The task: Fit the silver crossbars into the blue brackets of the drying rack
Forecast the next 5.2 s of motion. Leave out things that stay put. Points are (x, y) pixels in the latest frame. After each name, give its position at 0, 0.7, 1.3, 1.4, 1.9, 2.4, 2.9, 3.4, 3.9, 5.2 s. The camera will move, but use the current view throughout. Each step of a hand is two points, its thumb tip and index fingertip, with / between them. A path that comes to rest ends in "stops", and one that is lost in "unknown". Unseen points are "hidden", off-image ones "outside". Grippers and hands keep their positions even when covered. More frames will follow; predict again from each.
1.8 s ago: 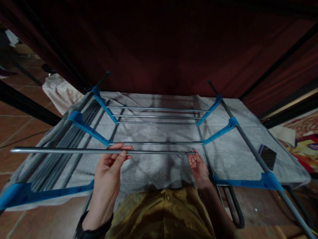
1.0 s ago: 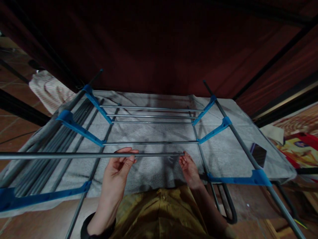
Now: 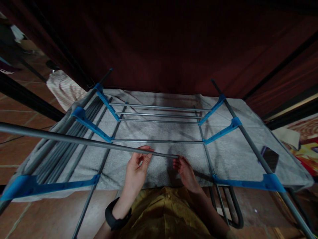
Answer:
silver metal crossbar: (97, 144) (98, 128) (112, 105) (112, 103) (159, 85) (164, 146) (151, 155) (154, 153) (157, 153) (153, 156)
left hand: (152, 155)/(149, 149) (159, 157)/(156, 153) (161, 159)/(158, 154) (160, 158)/(158, 153) (148, 159)/(149, 156) (127, 168)/(131, 162) (116, 168)/(124, 162) (118, 163)/(121, 158) (113, 157)/(114, 154) (103, 153)/(98, 152)
right hand: (180, 158)/(178, 159) (172, 158)/(167, 168) (166, 162)/(162, 171) (165, 163)/(161, 170) (172, 158)/(171, 158) (186, 148)/(186, 145) (200, 145)/(200, 144) (206, 146)/(211, 144) (208, 150)/(212, 149) unknown

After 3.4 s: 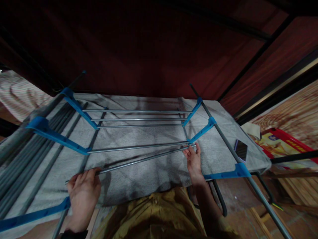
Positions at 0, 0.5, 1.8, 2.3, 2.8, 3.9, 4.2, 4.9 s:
silver metal crossbar: (139, 160) (142, 159) (138, 164) (130, 164) (99, 168) (118, 103) (137, 133) (135, 145)
left hand: (97, 177)/(102, 171) (90, 172)/(92, 167) (76, 169)/(70, 169) (69, 163)/(70, 158) (72, 165)/(73, 157) (127, 165)/(130, 157) (116, 169)/(117, 163) (113, 167)/(113, 162)

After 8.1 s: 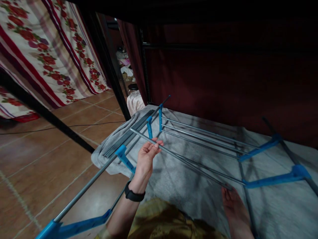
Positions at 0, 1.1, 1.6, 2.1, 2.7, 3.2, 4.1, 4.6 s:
silver metal crossbar: (171, 153) (169, 147) (167, 147) (158, 142) (160, 137) (155, 130) (187, 114) (198, 159)
left hand: (161, 144)/(159, 140) (176, 147)/(171, 143) (178, 150)/(174, 146) (179, 150)/(174, 146) (186, 159)/(183, 154) (183, 160)/(178, 153) (178, 164)/(180, 157) (163, 163)/(165, 160)
right hand: (233, 193)/(235, 192) (230, 180)/(234, 179) (230, 181)/(231, 181) (227, 183)/(228, 182) (205, 187)/(204, 186) (197, 184)/(198, 183) (201, 178)/(197, 176) (233, 159)/(235, 151)

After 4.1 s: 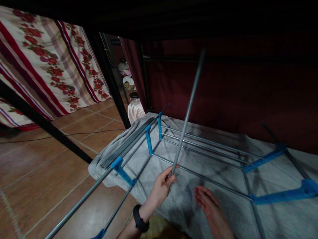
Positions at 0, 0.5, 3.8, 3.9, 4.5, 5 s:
silver metal crossbar: (186, 122) (198, 170) (184, 173) (185, 173) (183, 170) (181, 169)
left hand: (177, 176)/(179, 168) (162, 174)/(165, 171) (152, 149)/(149, 143) (154, 149)/(152, 145) (161, 152)/(163, 154) (163, 156)/(163, 154)
right hand: (202, 192)/(198, 188) (236, 172)/(237, 162) (245, 221)/(252, 218) (247, 220)/(251, 218) (246, 209)/(248, 211) (244, 209)/(246, 208)

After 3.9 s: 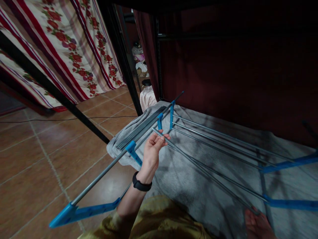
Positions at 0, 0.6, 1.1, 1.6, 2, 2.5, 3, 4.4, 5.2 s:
silver metal crossbar: (195, 163) (193, 160) (190, 159) (185, 156) (176, 149) (179, 150) (167, 144) (190, 106) (206, 161)
left hand: (166, 137)/(164, 132) (172, 140)/(175, 143) (175, 145)/(175, 142) (174, 145)/(173, 144) (179, 147)/(176, 145) (185, 152)/(180, 149) (193, 161)/(188, 153) (189, 168)/(191, 159) (173, 163)/(182, 158)
right hand: (255, 217)/(261, 216) (257, 208)/(259, 209) (254, 207)/(257, 207) (249, 208)/(254, 208) (246, 203)/(253, 205) (246, 199)/(248, 203) (237, 200)/(240, 199) (205, 192)/(201, 187) (273, 183)/(272, 176)

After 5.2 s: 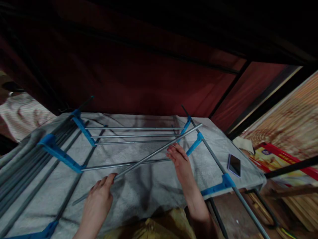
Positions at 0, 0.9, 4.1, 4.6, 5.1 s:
silver metal crossbar: (142, 161) (136, 178) (137, 172) stops
left hand: (103, 192)/(115, 177) (98, 195)/(109, 187) unknown
right hand: (174, 151)/(174, 146) (180, 167)/(179, 165) (190, 161)/(192, 162) (187, 159)/(189, 160) (187, 161)/(190, 162)

